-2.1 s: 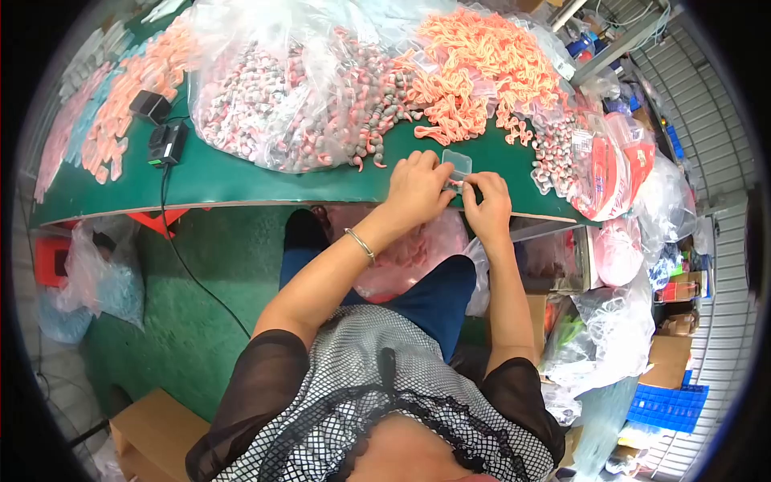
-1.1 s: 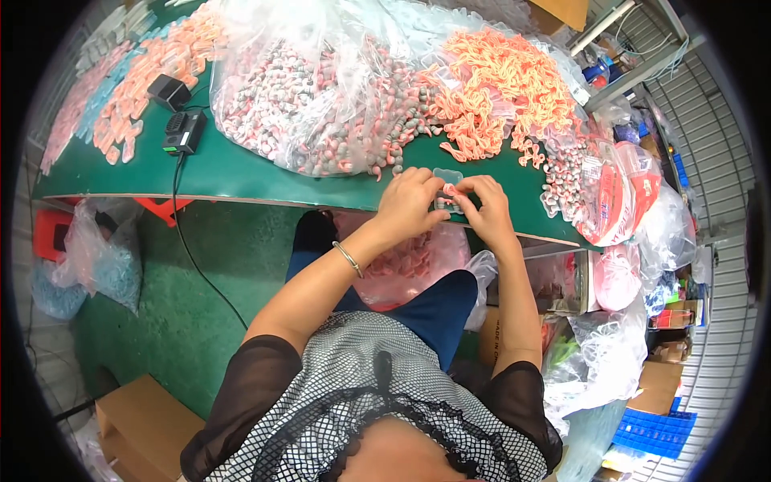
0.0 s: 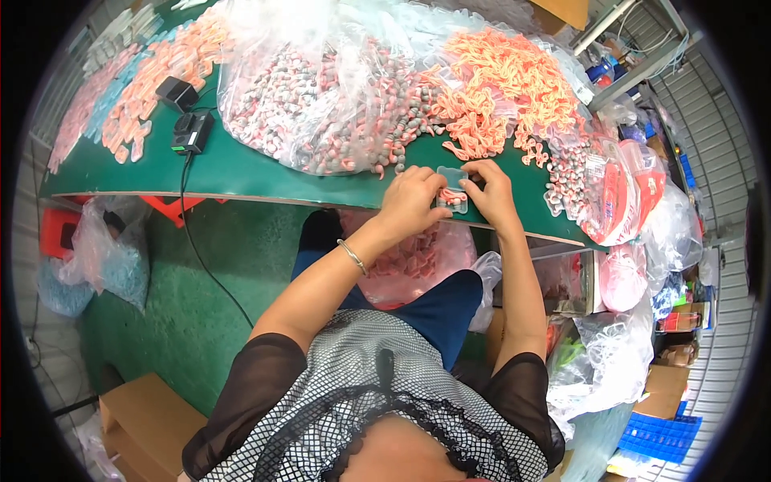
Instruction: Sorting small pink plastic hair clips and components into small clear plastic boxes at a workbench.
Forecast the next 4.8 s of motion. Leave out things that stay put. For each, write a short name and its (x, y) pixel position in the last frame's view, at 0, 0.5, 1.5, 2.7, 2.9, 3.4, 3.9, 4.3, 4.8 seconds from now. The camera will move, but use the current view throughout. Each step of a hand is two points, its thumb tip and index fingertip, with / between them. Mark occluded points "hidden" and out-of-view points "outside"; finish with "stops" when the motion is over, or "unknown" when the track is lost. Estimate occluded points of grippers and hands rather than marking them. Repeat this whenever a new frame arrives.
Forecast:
clear hinged plastic box: (452, 193) (458, 198) (452, 199) (442, 245) (408, 259) hidden hidden hidden hidden
clear hinged plastic box: hidden hidden hidden (486, 172) (487, 178) (484, 180) (481, 181) (475, 188) (448, 190)
left hand: (445, 215)/(443, 186) (450, 203)/(448, 190) (444, 211)/(448, 193) (430, 257)/(438, 237) (409, 266)/(413, 257) (392, 274)/(395, 266) (383, 294)/(386, 286) (416, 232)/(420, 222) (425, 196)/(429, 186)
right hand: (461, 182)/(463, 170) (461, 208)/(461, 190) (513, 115)/(516, 113) (489, 187)/(500, 184) (490, 190)/(500, 188) (488, 194)/(496, 193) (488, 197)/(496, 195) (480, 204)/(488, 199) (441, 215)/(454, 200)

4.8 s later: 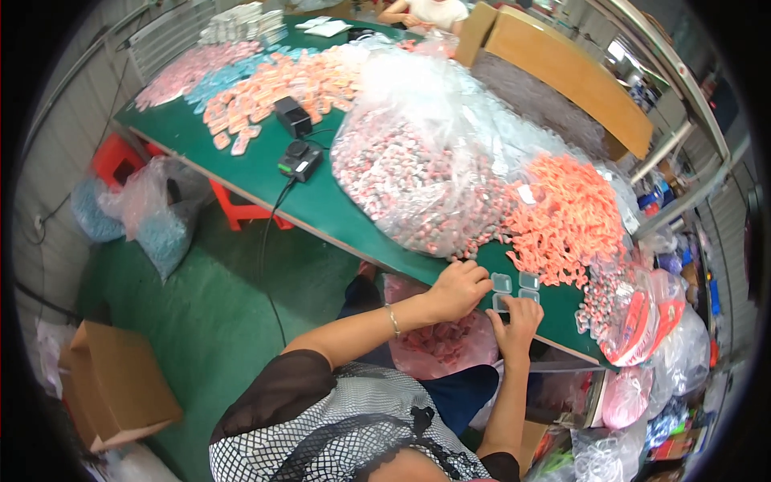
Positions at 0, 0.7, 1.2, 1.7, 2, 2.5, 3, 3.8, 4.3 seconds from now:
left hand: (481, 293)/(488, 286) (476, 266)/(474, 259) (464, 264)/(468, 259) (470, 285)/(471, 280) (461, 279)/(466, 273) (470, 286)/(474, 279) stops
right hand: (488, 313)/(503, 303) (550, 285)/(555, 289) (500, 312)/(508, 304) (551, 308)/(554, 304) (583, 288)/(584, 283) (588, 289)/(588, 289) (590, 288)/(591, 288) (568, 310)/(571, 306) (564, 308)/(567, 308)

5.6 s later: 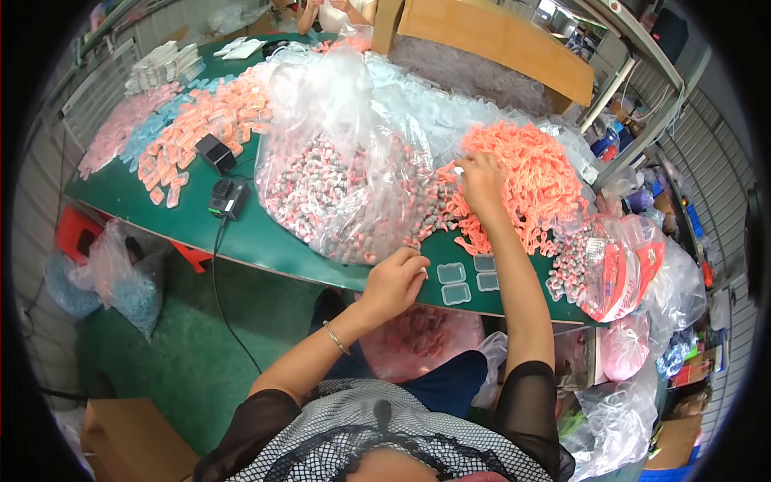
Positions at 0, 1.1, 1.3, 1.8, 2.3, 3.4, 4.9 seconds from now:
orange coiled cord: hidden hidden hidden hidden hidden (468, 253) (463, 274)
left hand: (423, 276)/(425, 266) (427, 127)/(437, 116) (417, 128)/(428, 114) (424, 142)/(431, 133) (441, 177)/(449, 168) (437, 298)/(443, 292) (421, 279)/(427, 269)
right hand: (466, 171)/(463, 162) (446, 123)/(447, 115) (439, 122)/(439, 115) (442, 144)/(445, 138) (458, 180)/(462, 174) (476, 261)/(479, 256) (475, 279)/(479, 276)

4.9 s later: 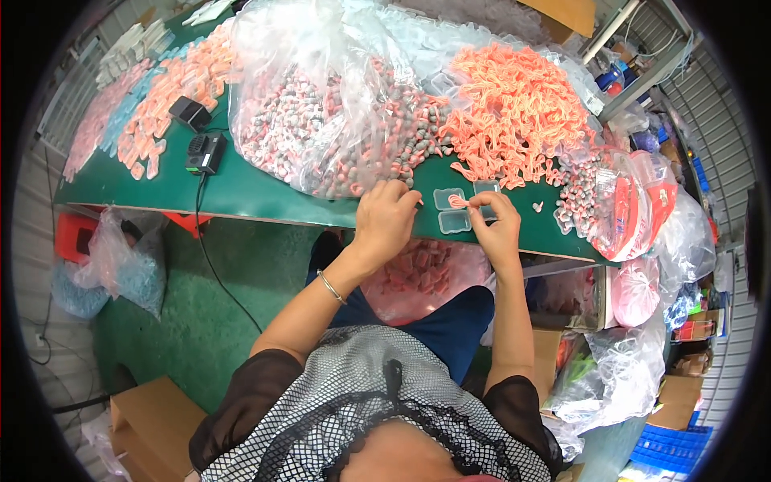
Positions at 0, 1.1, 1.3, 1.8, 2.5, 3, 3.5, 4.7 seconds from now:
orange coiled cord: (459, 201) (468, 193) (468, 193) (468, 193) (466, 196) (447, 213) (450, 216) hidden
small pink and grey earplug: (419, 202) (421, 210) (430, 211) (450, 223) (450, 223) hidden hidden hidden
small pink and grey earplug: (537, 206) (537, 207) (536, 207) (458, 224) (457, 225) hidden hidden hidden
left hand: (413, 210)/(419, 198) (419, 211)/(418, 204) (424, 211)/(424, 205) (450, 225)/(445, 219) (447, 235)/(445, 211) (444, 234)/(442, 208) (443, 234)/(443, 208) (441, 222)/(444, 207)
right hand: (473, 208)/(478, 204) (504, 195)/(508, 193) (535, 206)/(541, 204) (468, 228)/(464, 221) (477, 201)/(475, 191) (463, 220)/(461, 213) (467, 203)/(464, 193) (453, 234)/(460, 216)

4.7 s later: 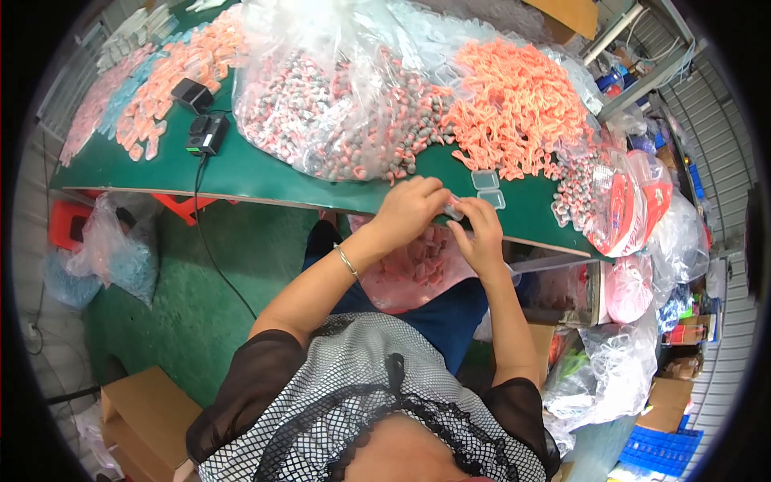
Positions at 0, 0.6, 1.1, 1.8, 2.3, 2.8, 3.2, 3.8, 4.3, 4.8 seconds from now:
clear hinged plastic box: (454, 208) (441, 210) (431, 209) (431, 209) (431, 209) hidden hidden hidden hidden hidden
clear hinged plastic box: (488, 189) (488, 189) (480, 196) (475, 193) (475, 193) (475, 193) (475, 191) (473, 200) stops
orange coiled cord: hidden hidden hidden hidden hidden (466, 162) (466, 162) (461, 160) (470, 202) (474, 202)
left hand: (442, 211)/(447, 196) (428, 216)/(432, 205) (414, 181)/(418, 174) (423, 178)/(425, 175) (427, 185)/(429, 178) (471, 202)/(467, 196) (469, 208)/(469, 196) (461, 219)/(463, 197) (464, 216)/(468, 186) (462, 218)/(466, 191)
right hand: (454, 223)/(462, 205) (459, 210)/(462, 198) (477, 201)/(485, 190) (540, 203)/(541, 199) (559, 199)/(562, 199) (489, 204)/(491, 200) (483, 204)/(480, 201) (467, 166)/(472, 159) (477, 202)/(478, 197) (485, 189)/(483, 178)

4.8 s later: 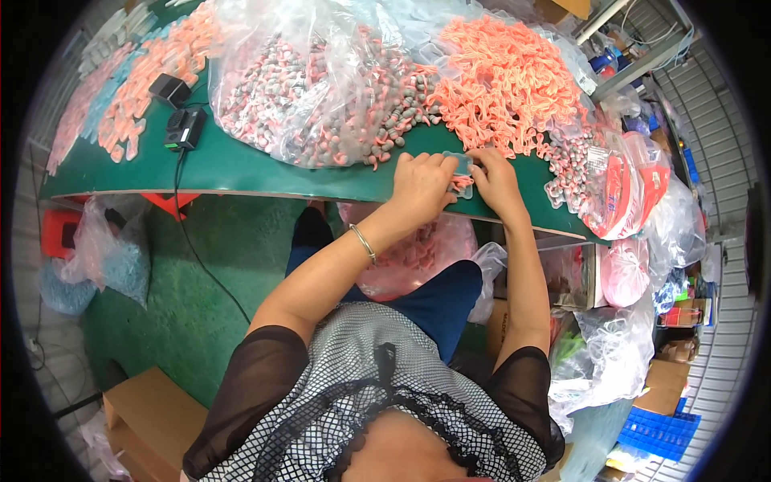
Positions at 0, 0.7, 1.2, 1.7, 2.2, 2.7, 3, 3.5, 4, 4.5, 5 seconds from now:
clear hinged plastic box: (460, 176) (463, 180) (463, 183) (462, 182) (456, 181) (452, 180) (444, 259) hidden hidden hidden hidden
clear hinged plastic box: (554, 195) (554, 195) (553, 188) (552, 182) (535, 164) (482, 185) (483, 186) (474, 184) (454, 175) stops
left hand: (450, 199)/(453, 170) (450, 187)/(445, 176) (445, 199)/(448, 178) (445, 196)/(447, 177) (442, 195)/(446, 177) (439, 198)/(449, 172) (430, 268)/(441, 248) (414, 264)/(417, 253) (391, 166)/(396, 155) (420, 155)/(414, 153) (419, 169)/(418, 164)
right hand: (473, 167)/(470, 156) (463, 190)/(468, 173) (529, 186)/(534, 179) (551, 191)/(551, 187) (553, 172)/(550, 166) (493, 191)/(494, 182) (487, 188)/(491, 175) (479, 186)/(482, 175) (463, 196)/(470, 190) (438, 183)/(448, 181) (525, 164)/(526, 157)

